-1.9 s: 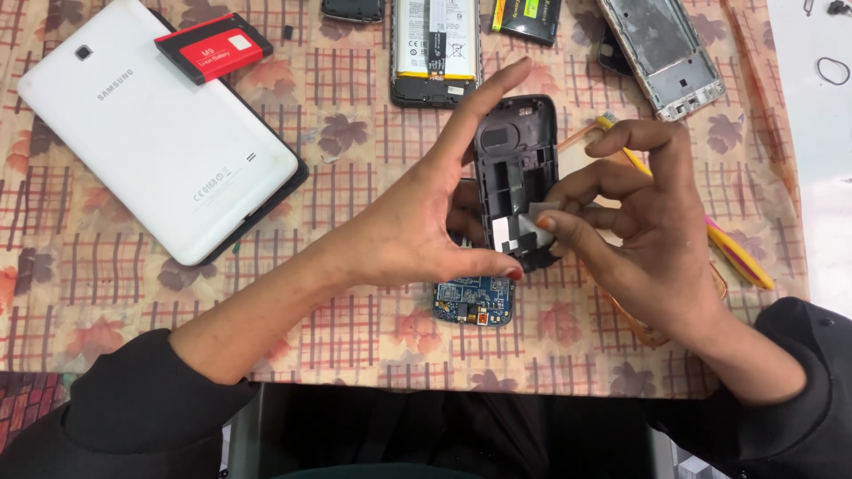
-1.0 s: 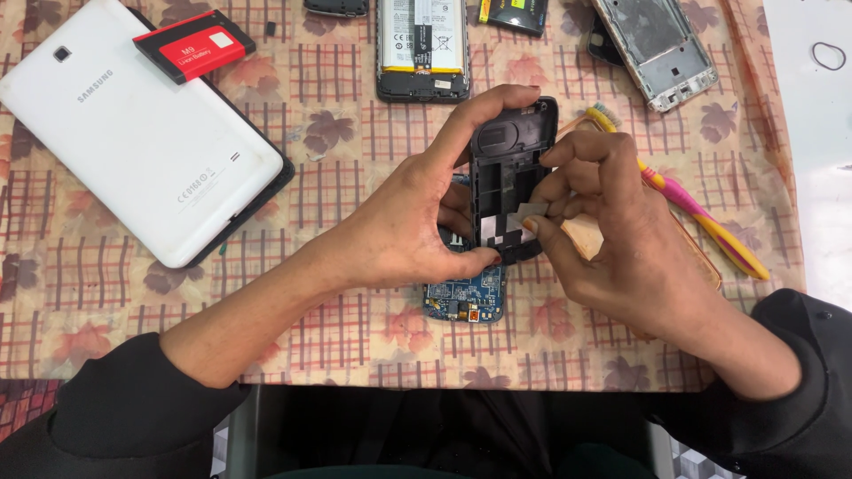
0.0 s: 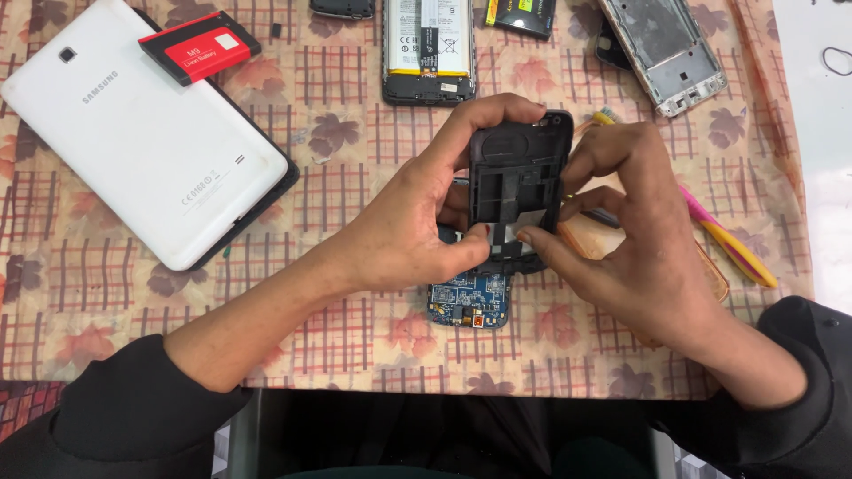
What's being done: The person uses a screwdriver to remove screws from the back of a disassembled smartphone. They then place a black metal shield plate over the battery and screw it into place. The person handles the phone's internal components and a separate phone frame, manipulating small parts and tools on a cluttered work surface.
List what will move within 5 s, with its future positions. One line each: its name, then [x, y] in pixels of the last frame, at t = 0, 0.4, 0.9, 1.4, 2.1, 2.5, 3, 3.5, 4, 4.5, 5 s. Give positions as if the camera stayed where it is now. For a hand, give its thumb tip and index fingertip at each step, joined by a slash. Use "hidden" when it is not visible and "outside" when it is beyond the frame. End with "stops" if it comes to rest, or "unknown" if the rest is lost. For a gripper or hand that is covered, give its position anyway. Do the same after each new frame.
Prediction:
black phone back housing: [518, 190] [518, 190] [519, 195] [517, 198] [512, 180] [499, 153] [464, 100] [441, 70] [429, 53] [432, 52] [450, 67]
small silver shield plate: [528, 224] [528, 220] [530, 224] [527, 227] [521, 218] [517, 191] [496, 135] [477, 94] [463, 84] [463, 89] [476, 107]
left hand: [484, 238]/[531, 109] [495, 238]/[530, 108] [499, 240]/[521, 114] [491, 235]/[521, 107] [490, 216]/[492, 55] [486, 200]/[468, 38] [455, 159]/[390, 6] [440, 104]/outside [425, 99]/outside [425, 99]/outside [440, 110]/outside
right hand: [538, 230]/[582, 163] [534, 234]/[589, 150] [535, 235]/[578, 151] [536, 239]/[570, 152] [549, 222]/[574, 125] [568, 197]/[595, 107] [623, 177]/[614, 138] [557, 199]/[551, 176] [481, 208]/[473, 174] [516, 190]/[504, 162] [518, 185]/[495, 163]

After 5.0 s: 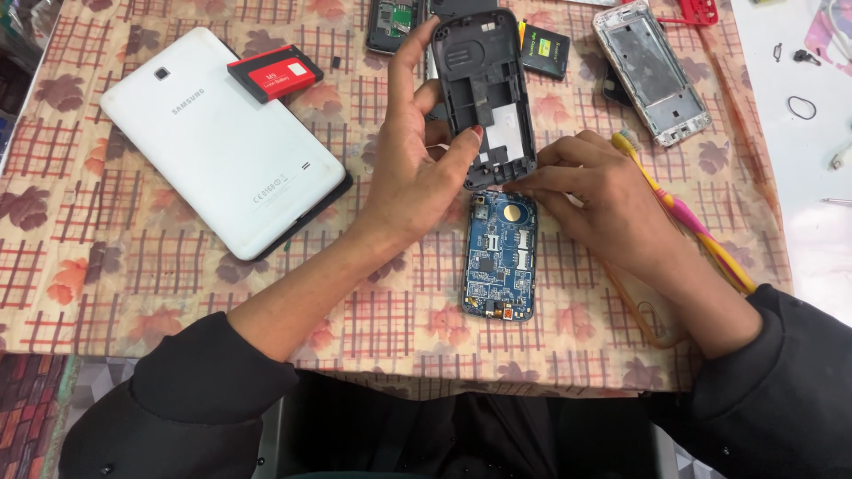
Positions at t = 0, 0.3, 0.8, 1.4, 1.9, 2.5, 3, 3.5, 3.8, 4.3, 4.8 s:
black phone back housing: [485, 98] [483, 101] [475, 104] [514, 148] [535, 170] [536, 166] [554, 177] [558, 179] [559, 177] [564, 186] [566, 188]
small silver shield plate: [505, 132] [504, 133] [494, 133] [526, 179] [543, 204] [540, 209] [553, 222] [554, 225] [553, 223] [553, 231] [556, 238]
thin silver-white metal strip: hidden hidden hidden [571, 174] [558, 162] [549, 178] [563, 205] [564, 206] [563, 205] [563, 207] [568, 212]
left hand: [473, 133]/[426, 24] [475, 131]/[425, 21] [467, 134]/[423, 28] [495, 176]/[479, 63] [522, 203]/[506, 90] [523, 214]/[501, 104] [537, 230]/[510, 130] [538, 235]/[513, 138] [538, 235]/[514, 137] [535, 240]/[522, 137] [538, 245]/[525, 141]
right hand: [535, 201]/[516, 181] [543, 198]/[512, 182] [526, 199]/[517, 183] [575, 167]/[570, 146] [580, 180]/[588, 178] [554, 190]/[584, 200] [558, 228]/[616, 262] [557, 240]/[604, 266] [554, 234]/[597, 258] [558, 245]/[583, 250] [565, 253]/[587, 249]

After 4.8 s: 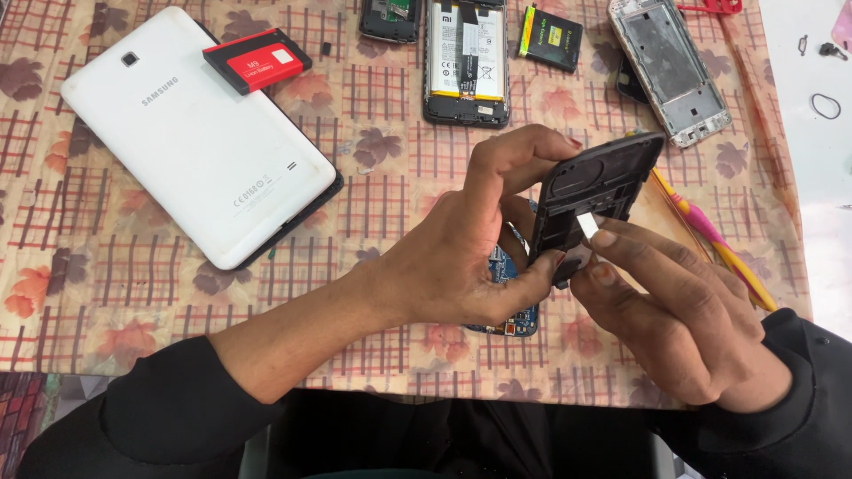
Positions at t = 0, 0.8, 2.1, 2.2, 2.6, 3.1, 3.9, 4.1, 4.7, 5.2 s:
black phone back housing: [590, 202] [591, 203] [576, 195] [572, 195] [578, 195] [578, 196] [579, 211] [582, 226] [563, 233] [541, 226]
small silver shield plate: [575, 258] [575, 258] [566, 247] [563, 247] [566, 248] [573, 248] [583, 248] [575, 266] [565, 262] [545, 257]
thin silver-white metal strip: [588, 228] [588, 229] [574, 223] [571, 223] [571, 214] [568, 214] [568, 226] [567, 241] [551, 233] [530, 232]
left hand: [553, 262]/[547, 149] [551, 263]/[546, 153] [540, 258]/[531, 134] [548, 254]/[533, 125] [545, 252]/[532, 132] [546, 250]/[531, 129] [537, 260]/[543, 120] [535, 274]/[556, 149] [559, 246]/[564, 140] [544, 203]/[538, 142]
right hand: [582, 271]/[610, 272] [581, 262]/[623, 279] [577, 245]/[605, 215] [580, 247]/[601, 215] [599, 228]/[584, 233] [582, 237]/[582, 239] [631, 215]/[803, 107] [581, 225]/[666, 106] [549, 262]/[610, 121] [532, 274]/[591, 132]

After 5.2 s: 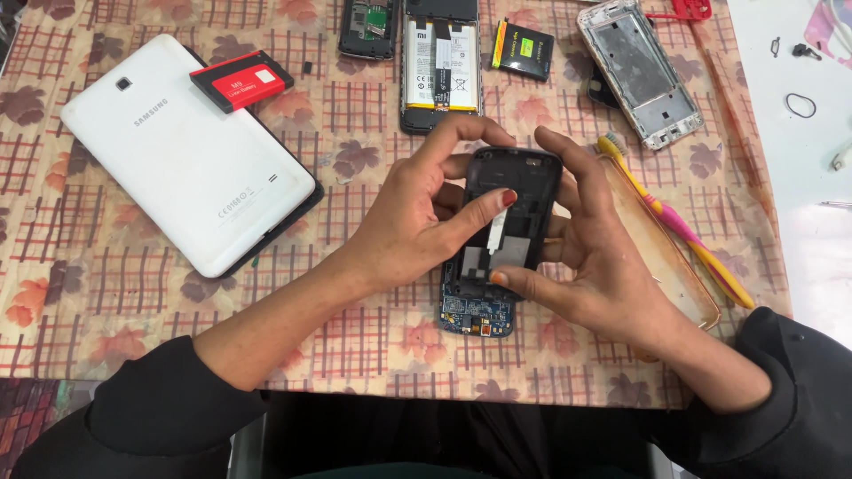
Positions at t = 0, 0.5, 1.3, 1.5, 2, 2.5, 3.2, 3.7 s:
black phone back housing: [505, 224] [509, 244] [514, 218] [507, 199] [490, 123] [429, 179] [445, 149] [445, 149]
small silver shield plate: [513, 253] [514, 262] [532, 250] [532, 223] [515, 158] [407, 207] hidden hidden
thin silver-white metal strip: [497, 230] [498, 247] [507, 225] [501, 210] [485, 134] [423, 166] hidden hidden
yellow and pink toothbrush: [676, 222] [676, 222] [676, 222] [676, 222] [676, 222] [676, 222] [691, 177] [581, 264]
green and black screwdriver: [588, 233] [588, 233] [588, 233] [588, 233] [588, 233] [588, 233] [621, 218] [595, 190]
clear orange phone case: [655, 250] [655, 250] [655, 250] [655, 250] [655, 250] [655, 250] [648, 227] [654, 195]
left hand: [508, 201]/[500, 144] [520, 207]/[498, 166] [504, 184]/[490, 143] [488, 150]/[471, 128] [494, 178]/[487, 129] [403, 120]/[384, 102] [449, 264]/[484, 199] [465, 290]/[505, 203]
right hand: [502, 270]/[548, 131] [505, 274]/[522, 182] [539, 224]/[526, 168] [525, 242]/[529, 157] [541, 204]/[560, 134] [608, 188]/[620, 163] [674, 181]/[674, 146] [599, 279]/[571, 256]

